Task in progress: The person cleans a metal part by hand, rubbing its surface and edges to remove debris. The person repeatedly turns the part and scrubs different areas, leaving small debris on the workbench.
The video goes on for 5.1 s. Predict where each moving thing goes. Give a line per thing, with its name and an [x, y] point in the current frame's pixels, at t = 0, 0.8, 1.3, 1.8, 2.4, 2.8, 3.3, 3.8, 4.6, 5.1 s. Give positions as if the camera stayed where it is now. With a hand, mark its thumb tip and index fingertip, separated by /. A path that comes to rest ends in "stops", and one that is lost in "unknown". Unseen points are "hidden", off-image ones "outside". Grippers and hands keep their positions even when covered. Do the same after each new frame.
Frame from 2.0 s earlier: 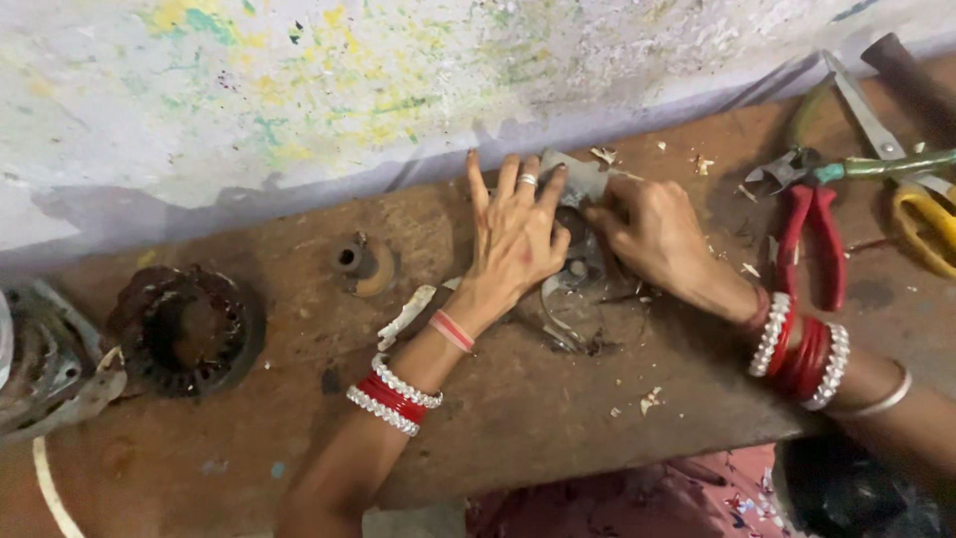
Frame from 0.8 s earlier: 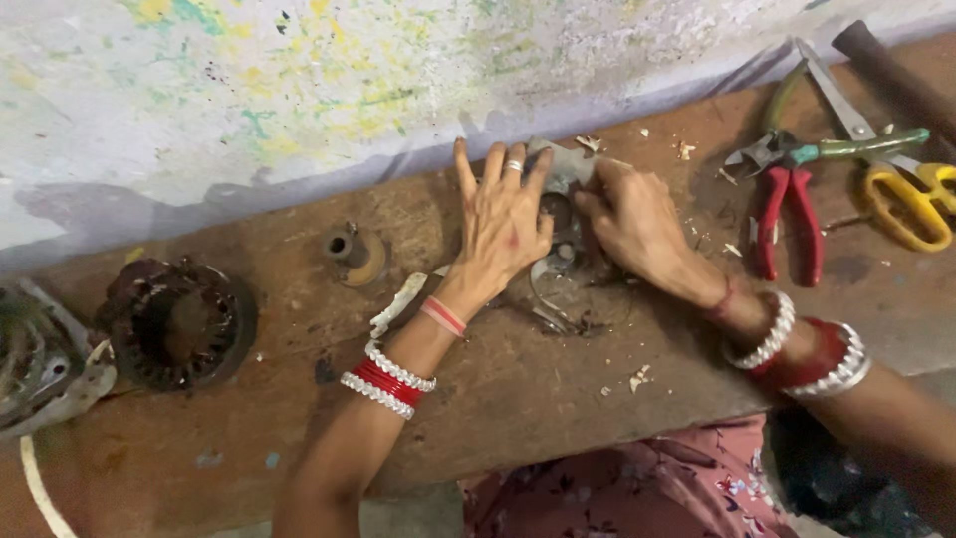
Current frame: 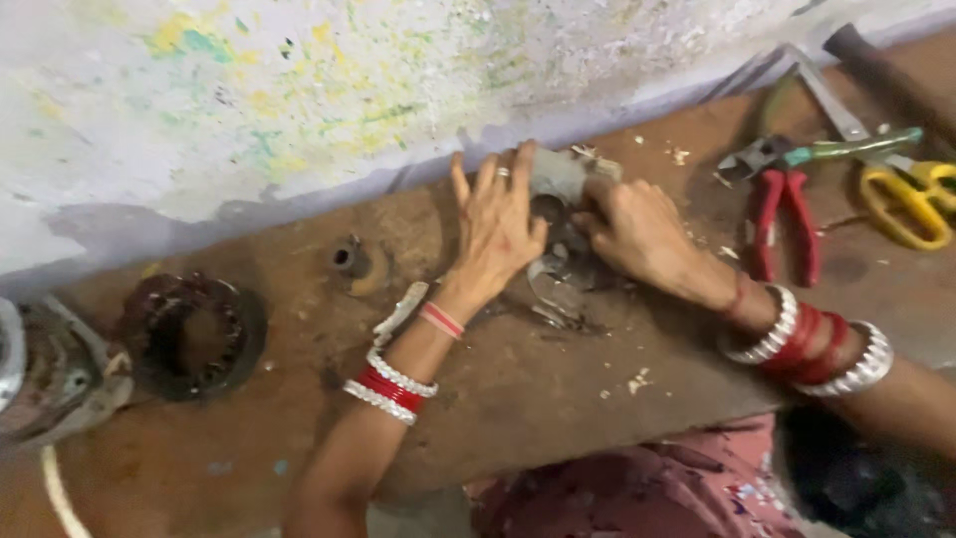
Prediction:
reddish-brown sandpaper piece: [583, 239] [599, 207] [609, 204] [611, 207] [590, 202] [590, 209] [588, 211] [583, 210] [604, 205] [585, 198]
left hand: [541, 219]/[524, 138] [539, 201]/[517, 129] [525, 200]/[514, 122] [519, 209]/[514, 136] [560, 203]/[522, 129] [533, 196]/[523, 134] [531, 195]/[523, 135] [528, 195]/[522, 136] [528, 201]/[525, 137] [524, 214]/[527, 141]
right hand: [581, 222]/[595, 211] [627, 215]/[590, 189] [619, 210]/[581, 183] [622, 204]/[605, 169] [626, 222]/[582, 200] [630, 214]/[583, 193] [625, 224]/[580, 196] [625, 214]/[581, 189] [640, 205]/[592, 174] [610, 205]/[576, 176]

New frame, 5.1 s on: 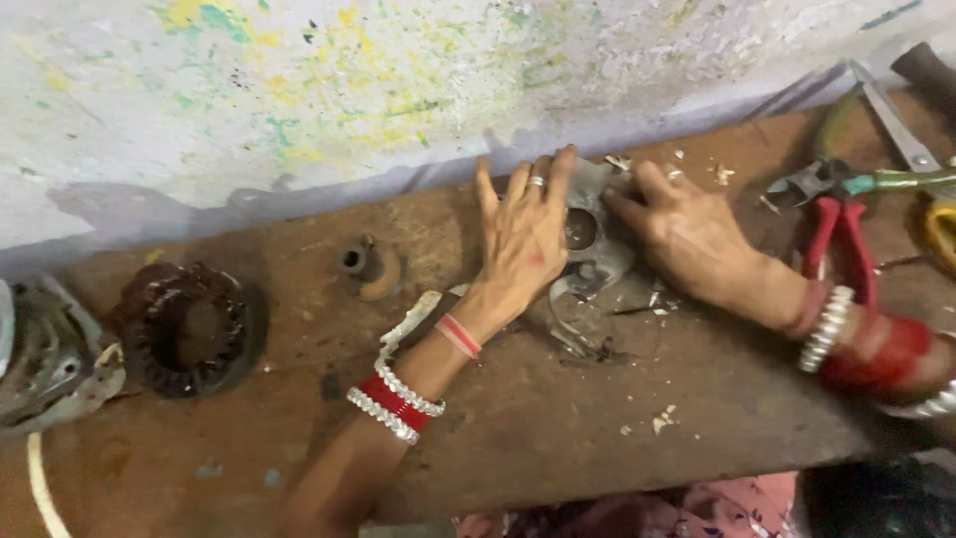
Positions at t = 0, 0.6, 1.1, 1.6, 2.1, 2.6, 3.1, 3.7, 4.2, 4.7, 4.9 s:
reddish-brown sandpaper piece: [620, 214] [644, 222] [652, 224] [622, 208] hidden hidden hidden hidden hidden hidden [639, 239]
right hand: [647, 224]/[612, 190] [669, 238]/[635, 197] [688, 232]/[643, 200] [668, 224]/[617, 185] [625, 191]/[612, 171] [625, 195]/[600, 169] [630, 217]/[615, 185] [626, 207]/[603, 175] [617, 211]/[586, 194] [604, 206]/[583, 187] [675, 244]/[621, 216]

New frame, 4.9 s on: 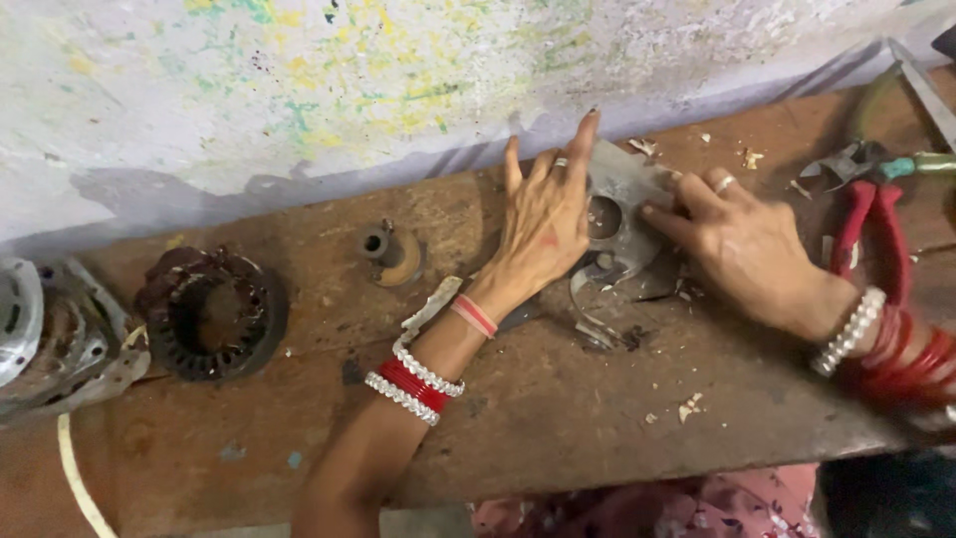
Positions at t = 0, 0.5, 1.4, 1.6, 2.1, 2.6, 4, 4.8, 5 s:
reddish-brown sandpaper piece: [657, 224] [647, 216] hidden hidden [658, 193] [665, 185] [642, 200] [636, 208] [637, 201]
left hand: [577, 204]/[584, 114] [578, 199]/[586, 110] [578, 204]/[586, 116] [571, 204]/[586, 112] [577, 200]/[583, 116] [592, 189]/[581, 115] [620, 204]/[626, 164] [636, 217]/[623, 164] [630, 214]/[617, 174]
right hand: [694, 230]/[639, 201] [676, 219]/[642, 192] [664, 210]/[648, 177] [635, 196]/[614, 176] [650, 179]/[645, 164] [680, 183]/[672, 139] [667, 196]/[664, 142] [679, 181]/[664, 160] [650, 219]/[645, 176]

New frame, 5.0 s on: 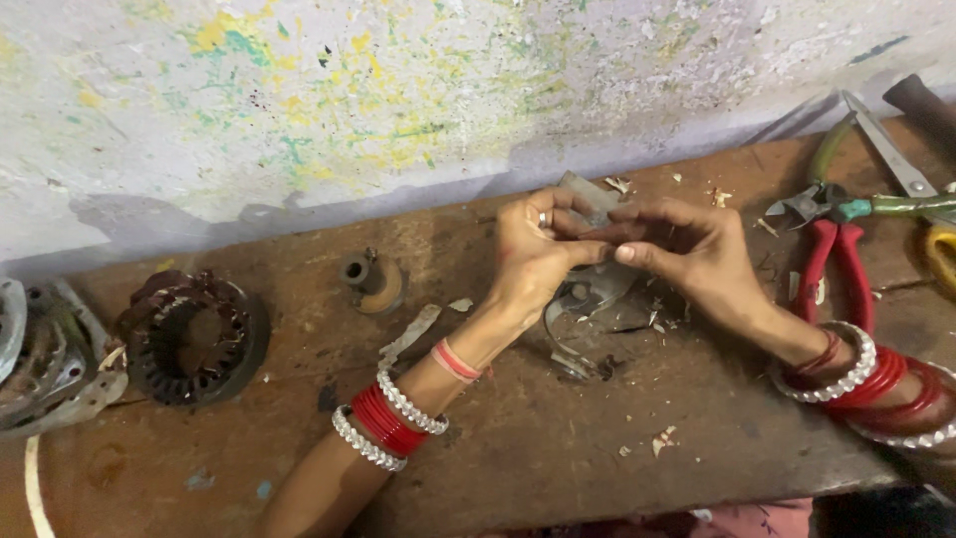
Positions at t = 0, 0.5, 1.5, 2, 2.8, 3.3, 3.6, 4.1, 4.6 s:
grey metal motor end bracket: [590, 266] [590, 266] [590, 266] [590, 266] [580, 255] stops
reddish-brown sandpaper piece: [612, 236] [626, 239] [618, 249] [631, 226] [616, 243] [608, 244] [606, 232] [606, 224] [594, 215]
left hand: [607, 248]/[594, 210] [611, 248]/[612, 228] [610, 225]/[608, 219] [613, 226]/[612, 222] [564, 236]/[540, 180] [563, 242]/[548, 180] [564, 243]/[549, 182] [564, 240]/[553, 176] [563, 243]/[555, 173]
right hand: [625, 254]/[620, 213] [622, 257]/[623, 234] [622, 252]/[618, 211] [625, 244]/[626, 211] [643, 260]/[609, 226] [628, 244]/[592, 218] [637, 243]/[599, 211] [634, 233]/[595, 204] [626, 237]/[589, 204]

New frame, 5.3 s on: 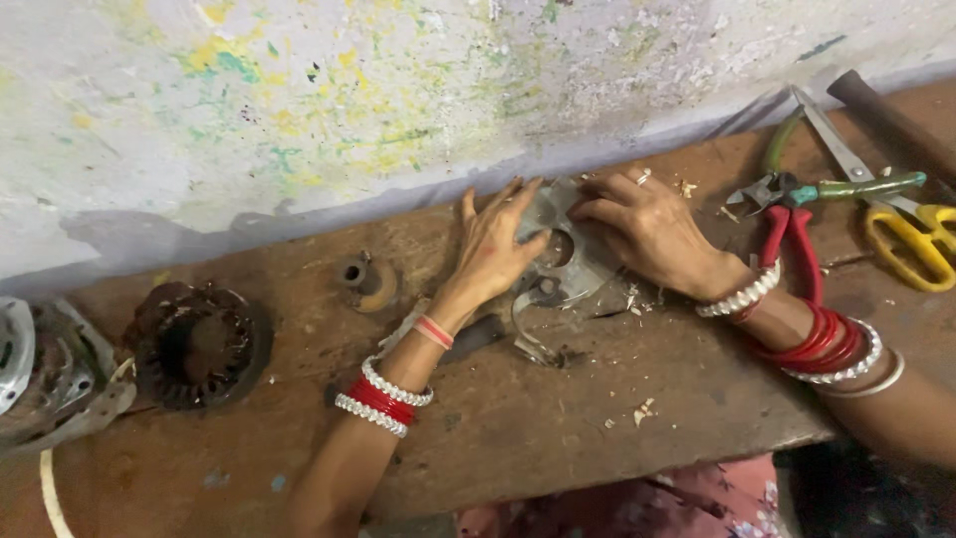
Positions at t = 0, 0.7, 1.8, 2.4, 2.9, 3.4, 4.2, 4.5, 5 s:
left hand: [548, 237]/[534, 180] [530, 210]/[530, 175] [557, 247]/[532, 180] [546, 238]/[533, 186] [551, 239]/[532, 186] [546, 240]/[533, 194] [544, 236]/[536, 188] stops
right hand: [602, 232]/[584, 214] [598, 239]/[567, 207] [599, 236]/[579, 210] [621, 245]/[586, 228] [610, 227]/[576, 213] [600, 216]/[572, 201] [608, 226]/[576, 210] [615, 236]/[581, 226] [617, 249]/[586, 230]

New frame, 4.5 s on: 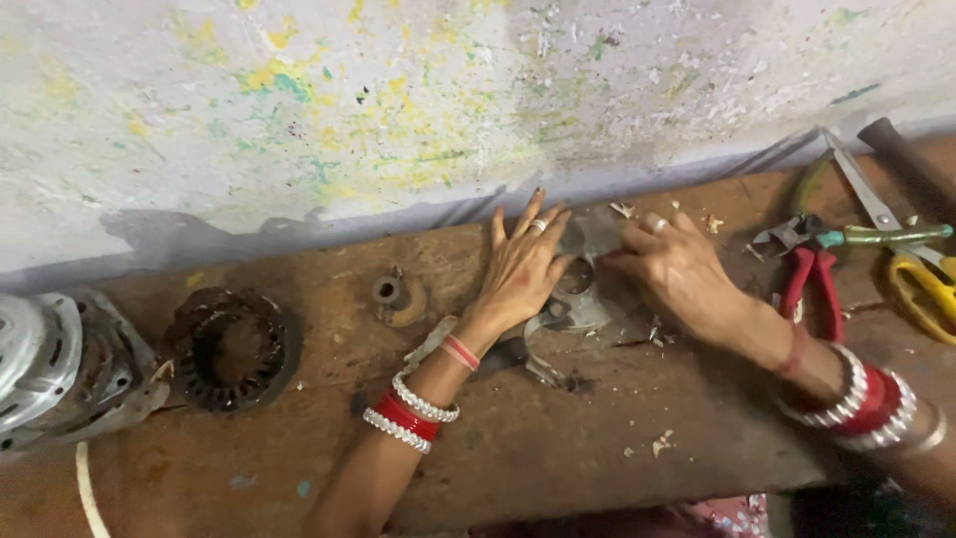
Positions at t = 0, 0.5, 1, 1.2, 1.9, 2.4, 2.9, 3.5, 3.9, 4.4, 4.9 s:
reddish-brown sandpaper piece: [609, 265] [615, 266] [612, 270] [589, 237] [610, 252] [589, 241] [615, 219] [584, 237] [611, 255] [621, 263] [614, 252]
right hand: [638, 269]/[605, 256] [640, 282]/[610, 260] [634, 283]/[608, 265] [607, 244]/[586, 229] [628, 260]/[601, 242] [615, 234]/[587, 220] [628, 246]/[596, 218] [614, 249]/[582, 232] [645, 268]/[609, 248] [659, 268]/[615, 253] [652, 266]/[612, 240]

